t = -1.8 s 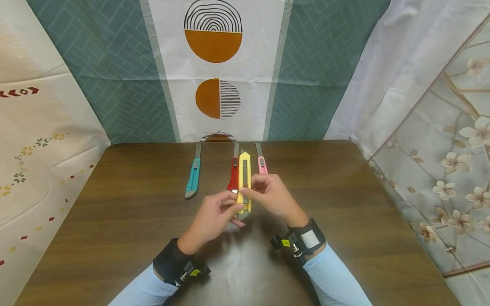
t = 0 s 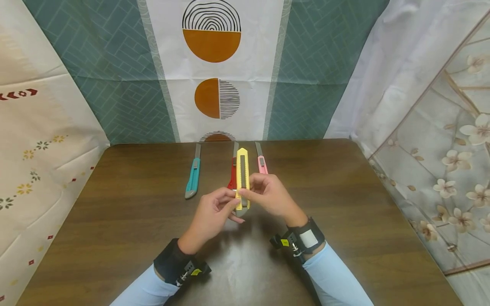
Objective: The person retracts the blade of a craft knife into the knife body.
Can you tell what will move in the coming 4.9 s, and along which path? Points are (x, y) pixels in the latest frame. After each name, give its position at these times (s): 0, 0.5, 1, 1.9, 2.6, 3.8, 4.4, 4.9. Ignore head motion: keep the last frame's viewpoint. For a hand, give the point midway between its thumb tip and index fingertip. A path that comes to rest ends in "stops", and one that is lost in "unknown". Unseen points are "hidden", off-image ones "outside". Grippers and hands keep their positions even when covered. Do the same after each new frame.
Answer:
yellow craft knife: (243, 181) (242, 181) (244, 183) (269, 226) stops
left hand: (239, 202) (239, 202) (243, 205) (267, 250) (268, 248) (251, 235) (249, 218) (252, 205)
right hand: (237, 193) (238, 195) (240, 190) (266, 223) (265, 218) (260, 163) (263, 152) (255, 163)

